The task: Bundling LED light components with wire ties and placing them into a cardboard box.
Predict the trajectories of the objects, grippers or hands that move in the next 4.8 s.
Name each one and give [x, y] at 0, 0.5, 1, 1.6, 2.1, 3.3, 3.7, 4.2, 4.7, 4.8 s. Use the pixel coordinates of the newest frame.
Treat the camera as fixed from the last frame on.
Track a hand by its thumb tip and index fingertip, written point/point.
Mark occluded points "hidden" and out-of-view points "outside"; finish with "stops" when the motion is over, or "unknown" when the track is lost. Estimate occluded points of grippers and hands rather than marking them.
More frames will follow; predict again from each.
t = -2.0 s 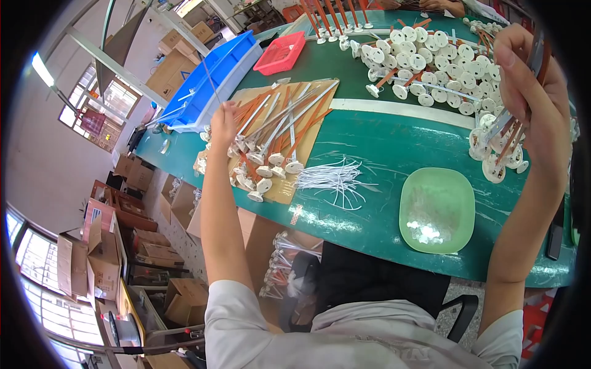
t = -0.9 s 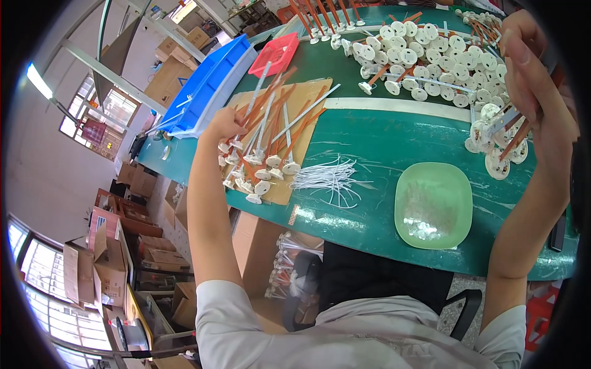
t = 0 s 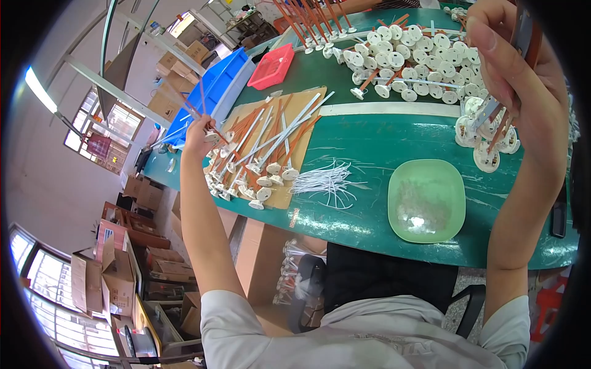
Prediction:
bundle of LED strips with white bases: [499, 109] [496, 106] [498, 106] [512, 107] [446, 56] [390, 79] [404, 73] [404, 83] stops
handful of LED strips with white bases: [199, 115] [239, 134] [249, 137] [204, 122] [338, 42] hidden hidden hidden hidden hidden
left hand: [203, 113]/[209, 116] [245, 142]/[236, 144] [254, 152]/[248, 147] [213, 126]/[212, 123] [366, 58]/[364, 56] [403, 43]/[394, 42] [404, 82]/[392, 48] [402, 120]/[400, 96] [403, 115]/[401, 98] [402, 114]/[400, 98]
right hand: [470, 46]/[474, 53] [467, 50]/[473, 58] [464, 55]/[473, 63] [459, 46]/[474, 60] [389, 64]/[404, 25] [373, 79]/[372, 61] [390, 80]/[400, 73] [392, 78]/[402, 72] [402, 91]/[409, 76] [407, 94]/[414, 79]

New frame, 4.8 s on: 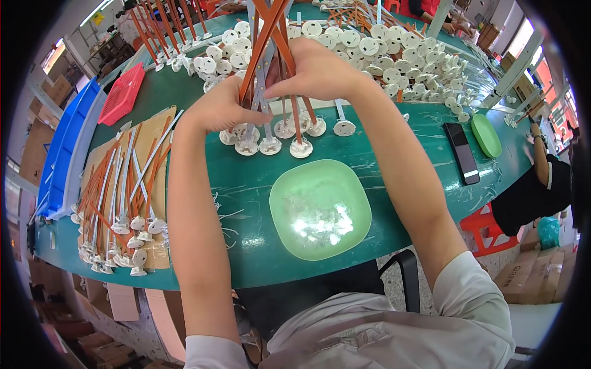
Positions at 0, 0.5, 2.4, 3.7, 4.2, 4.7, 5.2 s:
bundle of LED strips with white bases: [270, 81] [267, 79] [97, 119] [307, 322] [297, 333] [294, 324] [237, 319]

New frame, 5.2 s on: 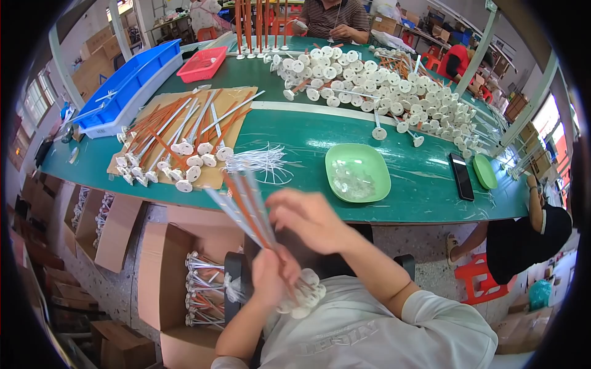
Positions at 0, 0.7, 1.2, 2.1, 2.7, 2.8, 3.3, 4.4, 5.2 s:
bundle of LED strips with white bases: [268, 244] [250, 237] [251, 235] [321, 249] [336, 243] [339, 247] [333, 249] [337, 243] [349, 239]
white wire tie: hidden hidden [258, 153] [322, 249] [350, 243] [346, 246] stops
left hand: [266, 247]/[285, 259] [242, 236]/[263, 245] [249, 236]/[268, 245] [319, 254]/[335, 240] [340, 249]/[343, 241] [347, 257]/[349, 251] [340, 266]/[347, 251] [338, 245]/[347, 251] [345, 245]/[354, 249]
right hand: [275, 214]/[274, 210] [283, 173]/[276, 171] [272, 161]/[270, 163] [333, 251]/[336, 245] [358, 256]/[360, 245] [361, 262]/[357, 245] [358, 264]/[356, 255] [354, 250]/[357, 246] [361, 258]/[365, 251]

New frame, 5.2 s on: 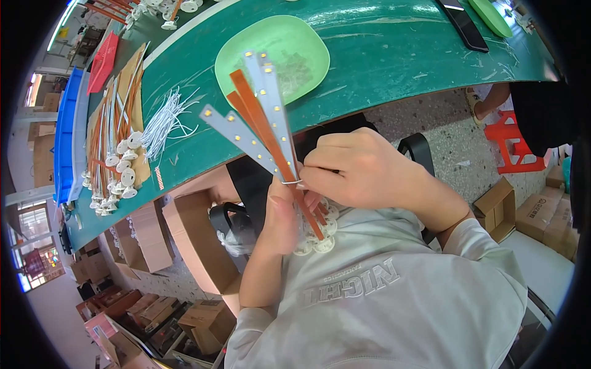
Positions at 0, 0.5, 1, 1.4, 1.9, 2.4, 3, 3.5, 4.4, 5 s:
bundle of LED strips with white bases: [286, 171] [298, 173] [290, 176] [294, 172] [292, 170] [287, 164] [224, 192] [156, 278] [250, 184] [227, 192]
white wire tie: [292, 182] [293, 190] [292, 186] [288, 188] [288, 185] [285, 179] [204, 241] [158, 279] hidden hidden
left hand: [270, 193]/[311, 173] [317, 216]/[303, 176] [295, 192]/[283, 172] [295, 189]/[285, 171] [293, 185]/[283, 171] [284, 183]/[274, 166] [218, 239]/[202, 222] [154, 270]/[156, 264] [241, 180]/[243, 186] [218, 185]/[220, 187]
right hand: [324, 185]/[324, 176] [306, 194]/[305, 187] [307, 185]/[300, 177] [301, 192]/[298, 180] [307, 182]/[303, 172] [297, 173]/[293, 166] [208, 236]/[213, 245] [183, 190]/[158, 191] [196, 218]/[179, 174] [198, 217]/[173, 183]

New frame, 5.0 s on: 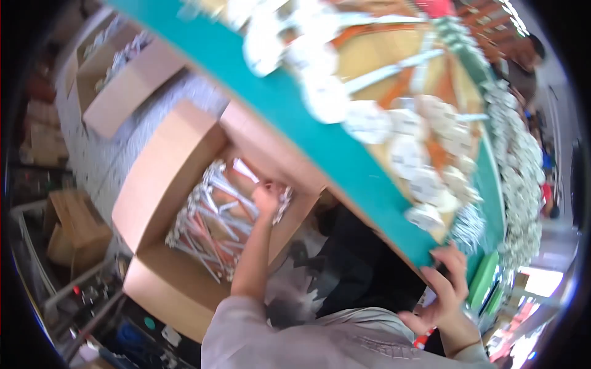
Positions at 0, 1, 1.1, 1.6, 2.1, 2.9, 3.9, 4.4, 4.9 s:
bundle of LED strips with white bases: [260, 184] [275, 200] stops
bunch of orange and white LED strips: hidden [447, 128] [446, 126] [462, 127] [476, 137] [453, 128] [477, 138] [488, 137] [514, 169]
left hand: [273, 179]/[269, 179] outside outside/[246, 1] outside/[253, 4] outside/[254, 7] outside/[266, 10] outside/[279, 11] outside [496, 85]/[470, 58]
right hand: [400, 314]/[426, 270] [453, 138]/[435, 100] [458, 137]/[442, 108] [462, 136]/[456, 118] [466, 140]/[477, 130] [454, 145]/[433, 119] [476, 141]/[474, 130] [486, 145]/[488, 132] [510, 166]/[517, 161]

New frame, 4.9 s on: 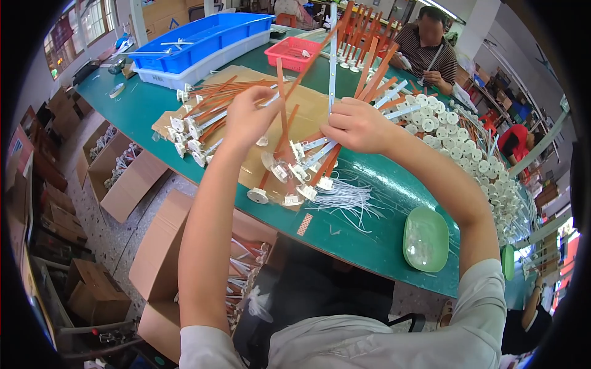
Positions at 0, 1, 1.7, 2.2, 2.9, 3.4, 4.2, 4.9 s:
bunch of orange and white LED strips: [337, 134] [352, 121] [362, 110] [376, 114] [464, 123] [478, 144] [494, 152] [478, 138]
small bunch of orange LED strips: [280, 115] [288, 132] [299, 129] [299, 123] [287, 93] [293, 78] [416, 115] [423, 114]
left hand: [281, 102]/[274, 98] [295, 144]/[298, 118] [320, 127]/[321, 132] [323, 131]/[321, 126] [299, 88]/[299, 96] [308, 65]/[302, 74] [431, 112]/[426, 115] [436, 114]/[434, 115]
right hand: [336, 134]/[329, 127] [346, 127]/[337, 122] [355, 119]/[348, 114] [364, 120]/[353, 111] [452, 117]/[453, 105] [473, 134]/[476, 122] [487, 144]/[488, 131] [467, 136]/[467, 124]

